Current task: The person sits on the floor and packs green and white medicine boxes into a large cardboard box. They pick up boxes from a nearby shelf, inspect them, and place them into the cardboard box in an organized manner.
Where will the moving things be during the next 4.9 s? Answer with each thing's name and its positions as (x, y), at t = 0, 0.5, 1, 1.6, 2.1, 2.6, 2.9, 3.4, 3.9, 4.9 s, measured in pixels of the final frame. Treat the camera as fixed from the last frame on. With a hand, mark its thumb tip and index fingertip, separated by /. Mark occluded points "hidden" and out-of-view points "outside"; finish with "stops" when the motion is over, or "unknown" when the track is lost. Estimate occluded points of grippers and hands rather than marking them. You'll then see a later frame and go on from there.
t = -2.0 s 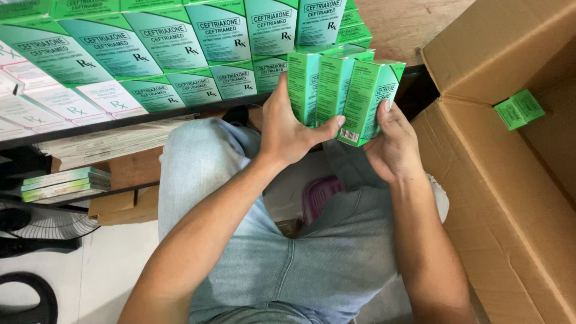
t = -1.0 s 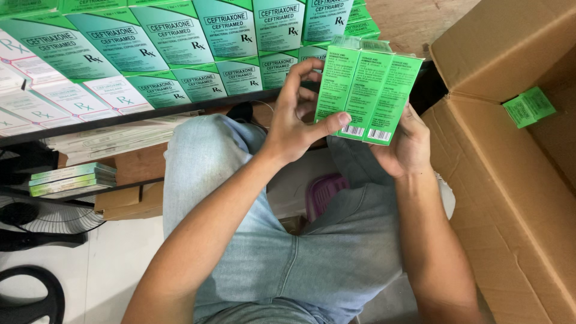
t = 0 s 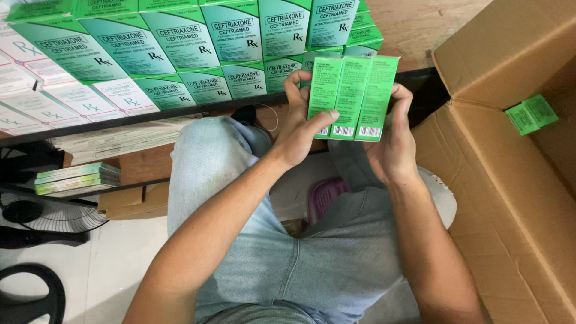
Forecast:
bunch of three green medicine boxes: (353, 97) (360, 97) (368, 102) (368, 103) (369, 106) (370, 107) (370, 107) (362, 105) (363, 112) (427, 123)
left hand: (332, 112)/(313, 77) (342, 115)/(320, 78) (350, 116)/(331, 80) (349, 119)/(330, 81) (350, 120)/(330, 81) (351, 121)/(331, 82) (352, 121)/(332, 81) (341, 123)/(332, 72) (359, 162)/(349, 71) (386, 164)/(381, 71)
right hand: (398, 103)/(384, 89) (377, 120)/(392, 93) (385, 123)/(405, 100) (384, 124)/(404, 103) (384, 125)/(403, 106) (383, 125)/(402, 105) (386, 127)/(405, 106) (394, 137)/(397, 92) (337, 154)/(404, 95) (402, 180)/(441, 72)

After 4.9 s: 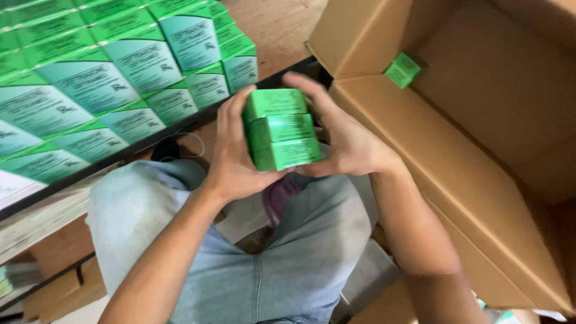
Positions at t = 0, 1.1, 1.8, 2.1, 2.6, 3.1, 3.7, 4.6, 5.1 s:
bunch of three green medicine boxes: (281, 129) (428, 45) (416, 48) (425, 55) stops
pair of green Ceftriaxone boxes: (190, 38) (190, 38) (190, 38) (190, 38) (190, 38) (199, 29) (204, 36) (249, 130) (238, 123)
left hand: (293, 165)/(246, 89) (387, 139)/(380, 97) (374, 120)/(368, 80) (295, 85)/(284, 51) (182, 88)/(171, 56) (186, 92)/(168, 61) (189, 95)/(167, 65) (221, 123)/(239, 109) (230, 133)/(221, 100)
right hand: (303, 177)/(297, 75) (403, 68)/(453, 29) (408, 62)/(437, 41) (319, 78)/(319, 46) (202, 58)/outside (213, 62)/outside (214, 69)/outside (254, 153)/(251, 90) (256, 124)/(245, 100)

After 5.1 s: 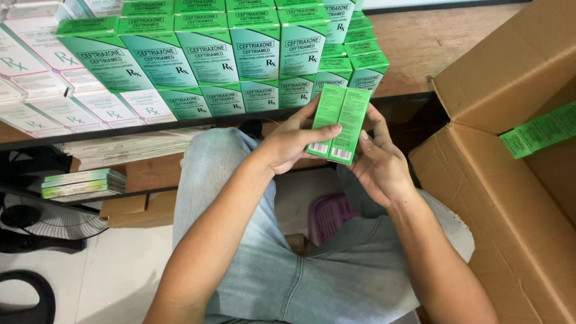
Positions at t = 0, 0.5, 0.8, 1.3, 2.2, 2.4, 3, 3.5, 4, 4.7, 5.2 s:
pair of green Ceftriaxone boxes: (339, 123) (337, 130) (339, 131) (347, 139) (343, 135) (343, 135) (350, 127) (358, 112) (361, 106) stops
left hand: (337, 130)/(332, 96) (340, 139)/(329, 101) (342, 140)/(330, 95) (344, 150)/(333, 89) (344, 152)/(329, 78) (344, 150)/(328, 77) (345, 150)/(334, 89) (335, 129)/(330, 99) (327, 112)/(325, 93) (345, 140)/(334, 95) (345, 140)/(335, 96)
right hand: (363, 131)/(359, 104) (365, 132)/(359, 103) (328, 178)/(374, 91) (328, 178)/(377, 103) (328, 173)/(377, 94) (327, 181)/(378, 94) (374, 136)/(349, 119) (373, 131)/(371, 107) (385, 121)/(392, 105) (360, 142)/(380, 104) (362, 140)/(382, 106)

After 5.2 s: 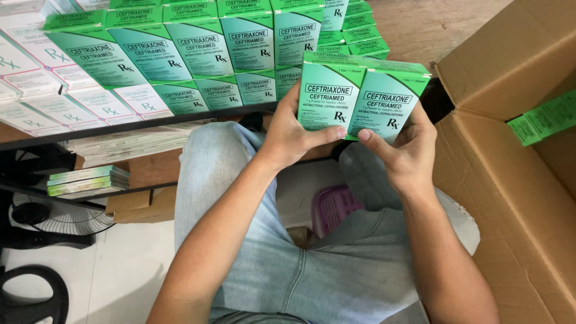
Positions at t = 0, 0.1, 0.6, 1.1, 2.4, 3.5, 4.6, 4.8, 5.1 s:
pair of green Ceftriaxone boxes: (362, 99) (360, 100) (352, 102) (362, 104) (520, 129) outside outside stops
left hand: (342, 131)/(332, 86) (342, 128)/(331, 86) (343, 126)/(331, 82) (340, 136)/(339, 92) (370, 179)/(377, 97) (381, 208)/(383, 126) (370, 144)/(372, 116) (325, 102)/(334, 79) (259, 45)/outside
right hand: (360, 131)/(380, 95) (360, 131)/(380, 94) (360, 137)/(380, 94) (365, 136)/(388, 93) (467, 168)/(486, 111) outside (465, 137)/(439, 124) (375, 94)/(384, 62) (297, 57)/outside

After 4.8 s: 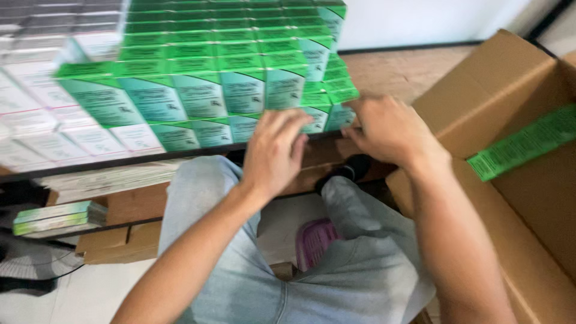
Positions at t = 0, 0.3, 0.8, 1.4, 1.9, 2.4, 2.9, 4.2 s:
pair of green Ceftriaxone boxes: (285, 83) (285, 83) (274, 67) (326, 106) (327, 117) (333, 121) (334, 147) (306, 155)
pair of green Ceftriaxone boxes: (243, 88) (243, 88) (243, 88) (237, 74) (239, 73) (247, 60) (285, 130) (276, 160)
left hand: (302, 139)/(309, 120) (246, 92)/(240, 49) (231, 74)/(239, 42) (238, 87)/(240, 31) (242, 90)/(241, 36) (248, 83)/(247, 25) (284, 156)/(292, 105) (279, 177)/(282, 136)
right hand: (344, 132)/(351, 106) (278, 102)/(283, 27) (273, 100)/(268, 38) (321, 136)/(338, 75) (323, 143)/(342, 92) (326, 146)/(348, 95) (332, 174)/(338, 120) (304, 173)/(297, 132)

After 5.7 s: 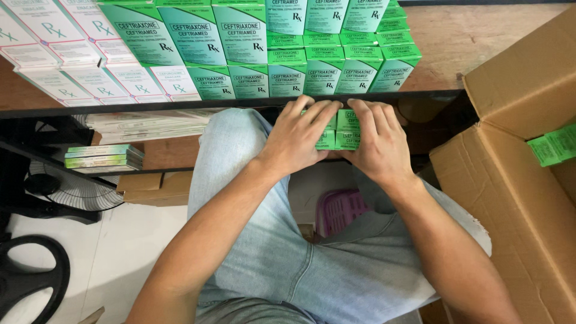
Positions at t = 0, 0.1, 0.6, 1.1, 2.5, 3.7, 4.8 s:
pair of green Ceftriaxone boxes: (351, 130) (351, 130) (354, 129) (354, 129) (363, 84) (367, 87) (365, 112)
pair of green Ceftriaxone boxes: (320, 131) (320, 131) (320, 130) (321, 129) (337, 129) (332, 142) (331, 156)
left hand: (330, 151)/(337, 103) (330, 150)/(337, 103) (331, 154)/(337, 104) (337, 154)/(338, 104) (326, 98)/(314, 53) (313, 91)/(340, 91) (334, 110)/(339, 74)
right hand: (337, 147)/(350, 99) (335, 151)/(348, 102) (337, 163)/(343, 108) (332, 165)/(357, 105) (372, 106)/(387, 76) (378, 134)/(428, 83) (431, 118)/(411, 98)

